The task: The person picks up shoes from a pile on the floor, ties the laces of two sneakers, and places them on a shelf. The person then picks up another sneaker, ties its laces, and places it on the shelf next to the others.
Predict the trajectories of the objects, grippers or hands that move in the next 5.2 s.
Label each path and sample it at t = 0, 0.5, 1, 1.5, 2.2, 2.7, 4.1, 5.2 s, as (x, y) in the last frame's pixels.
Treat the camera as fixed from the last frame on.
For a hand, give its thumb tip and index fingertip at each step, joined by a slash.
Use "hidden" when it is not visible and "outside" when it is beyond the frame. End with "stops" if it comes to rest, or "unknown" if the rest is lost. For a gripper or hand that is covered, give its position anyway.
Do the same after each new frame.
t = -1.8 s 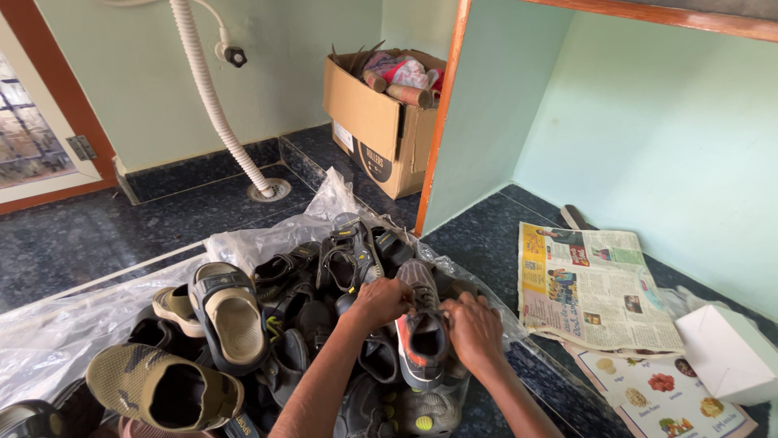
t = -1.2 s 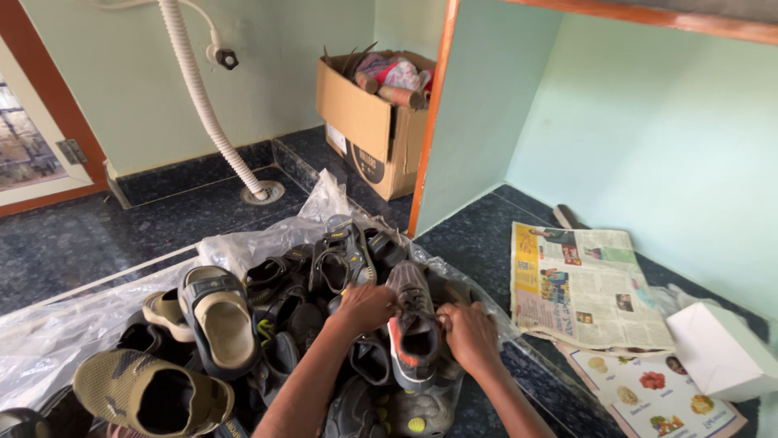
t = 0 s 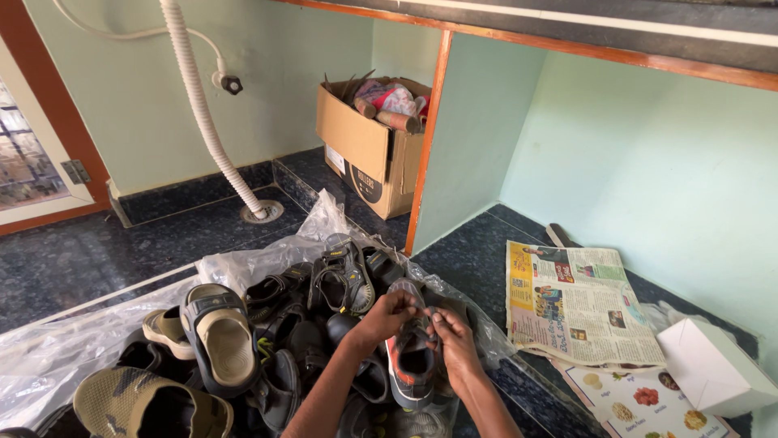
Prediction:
left hand: (413, 310)/(415, 310) (419, 313)/(421, 312) (415, 324)/(411, 305) (414, 318)/(414, 309) (409, 293)/(414, 290) (412, 287)/(413, 298) (416, 326)/(417, 330) (408, 324)/(395, 317)
right hand: (435, 317)/(424, 314) (427, 322)/(422, 308) (422, 323)/(413, 319) (428, 320)/(420, 320) (427, 321)/(422, 320) (420, 318)/(418, 320) (432, 323)/(428, 311) (419, 331)/(412, 318)

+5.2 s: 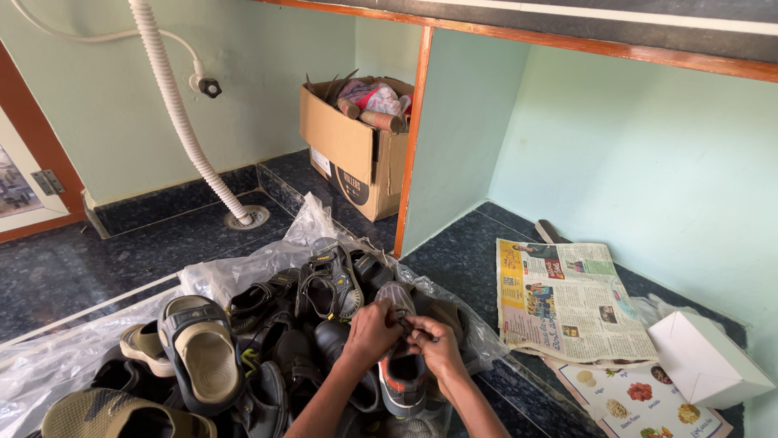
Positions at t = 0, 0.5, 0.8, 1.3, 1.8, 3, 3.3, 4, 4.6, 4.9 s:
left hand: (400, 325)/(387, 319) (393, 313)/(402, 310) (400, 310)/(398, 310) (393, 308)/(388, 297) (388, 309)/(381, 297) (400, 319)/(384, 299) (399, 325)/(399, 314) (398, 326)/(395, 324) (401, 321)/(395, 331) (401, 329)/(392, 331)
right hand: (412, 333)/(406, 319) (415, 334)/(405, 318) (414, 335)/(407, 318) (418, 337)/(409, 330) (427, 339)/(420, 334) (447, 351)/(450, 343) (463, 341)/(483, 333) (416, 354)/(422, 343) (405, 333)/(409, 327) (407, 331)/(408, 330)

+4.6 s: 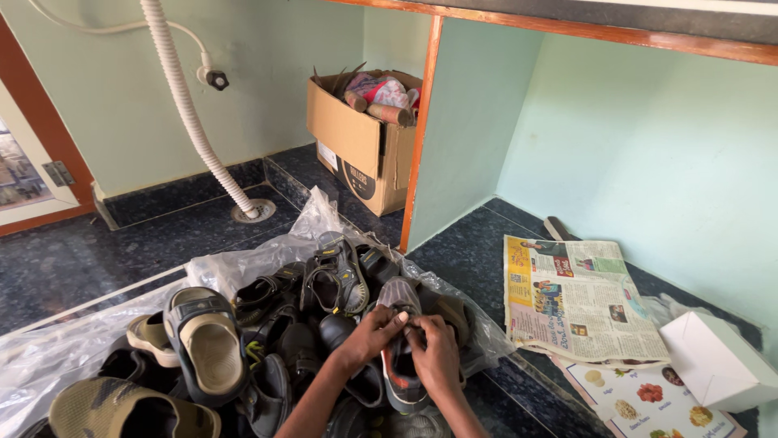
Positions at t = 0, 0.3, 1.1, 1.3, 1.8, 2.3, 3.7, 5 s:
grey and orange sneaker: (404, 344) (403, 344) (399, 342) (402, 342) (403, 343) (401, 342) (422, 360) (429, 334)
left hand: (405, 317)/(399, 326) (405, 324)/(396, 327) (374, 327)/(378, 309) (384, 331)/(381, 322) (364, 320)/(359, 333) (356, 286)/(368, 293) (431, 326)/(438, 327) (440, 294)/(437, 283)
right hand: (409, 329)/(413, 323) (411, 327)/(412, 326) (438, 353)/(420, 344) (450, 348)/(428, 342) (441, 354)/(436, 353) (458, 319)/(446, 322) (480, 335)/(470, 332) (453, 301)/(445, 301)

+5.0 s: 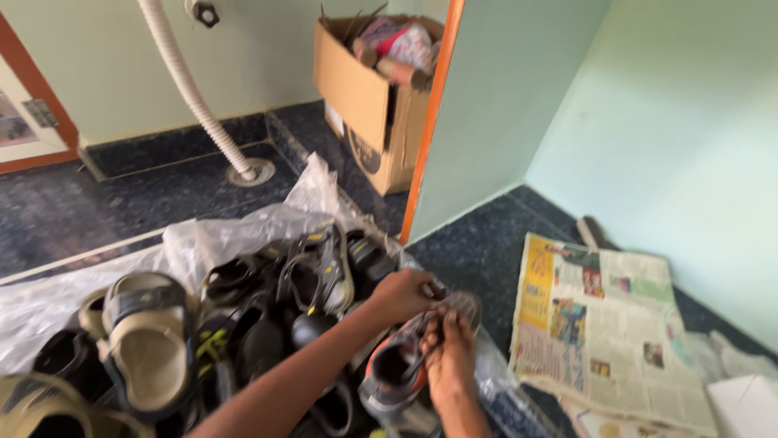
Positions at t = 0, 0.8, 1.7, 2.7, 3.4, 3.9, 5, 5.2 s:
left hand: (436, 305)/(436, 290) (421, 341)/(417, 303) (425, 329)/(421, 321) (418, 335)/(407, 321) (426, 340)/(423, 331) (421, 327)/(423, 321) (421, 314)/(419, 305) (421, 312)/(418, 304)
right hand: (451, 316)/(442, 313) (426, 325)/(428, 314) (442, 318)/(431, 315) (427, 324)/(431, 323) (429, 350)/(427, 345) (430, 351)/(430, 350) (432, 366)/(435, 367) (434, 370)/(436, 369)

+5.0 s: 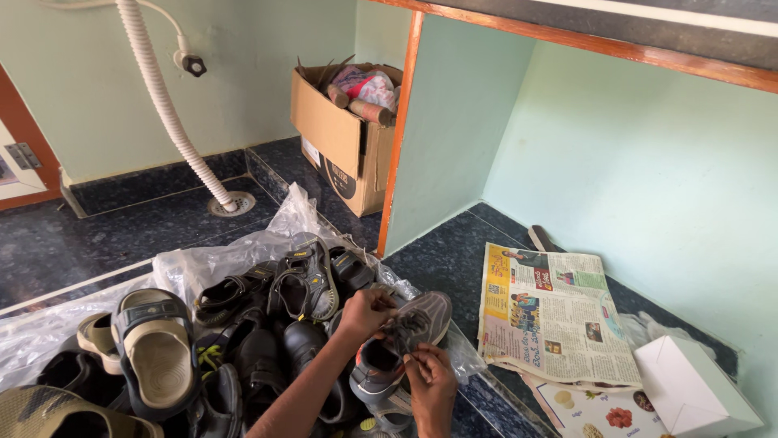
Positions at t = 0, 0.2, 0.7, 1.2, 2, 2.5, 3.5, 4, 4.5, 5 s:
left hand: (395, 314)/(393, 307) (395, 314)/(392, 307) (390, 321)/(390, 315) (386, 320)/(383, 315) (379, 338)/(376, 305) (380, 336)/(380, 308) (376, 344)/(378, 334) (371, 348)/(374, 339) stops
right hand: (408, 359)/(411, 361) (410, 362)/(412, 362) (422, 329)/(420, 319) (411, 319)/(410, 314) (396, 317)/(400, 315) (392, 317)/(387, 310) (398, 321)/(400, 321) (401, 315)/(403, 316) (401, 321)/(399, 315) (402, 323)/(402, 319)

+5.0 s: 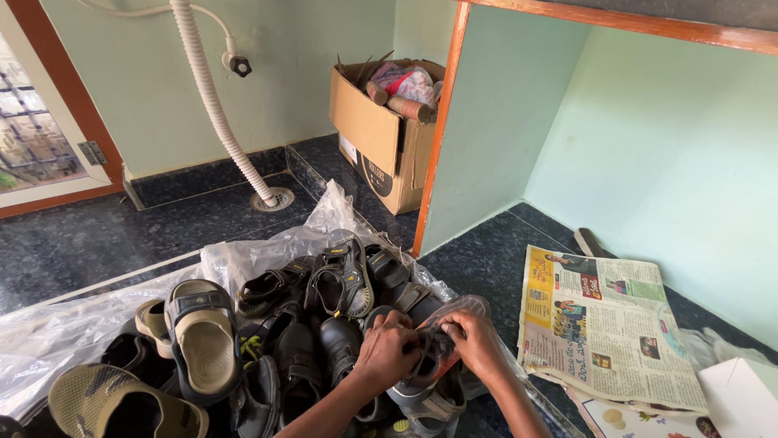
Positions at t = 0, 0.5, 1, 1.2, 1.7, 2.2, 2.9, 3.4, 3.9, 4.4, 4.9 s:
left hand: (414, 356)/(415, 346) (418, 356)/(421, 342) (419, 356)/(421, 346) (418, 362)/(417, 354) (417, 375)/(420, 367) (421, 369)/(415, 343) (422, 357)/(419, 348) (421, 354)/(418, 347) (421, 356)/(419, 345) (424, 350)/(420, 340) (423, 362)/(423, 356)
right hand: (443, 327)/(443, 324) (440, 329)/(441, 327) (442, 328)/(442, 324) (445, 326)/(446, 323) (453, 327)/(452, 323) (444, 352)/(450, 347) (456, 343)/(458, 344) (469, 338)/(464, 343) (472, 334)/(468, 331) (448, 334)/(436, 329) (462, 341)/(443, 325)

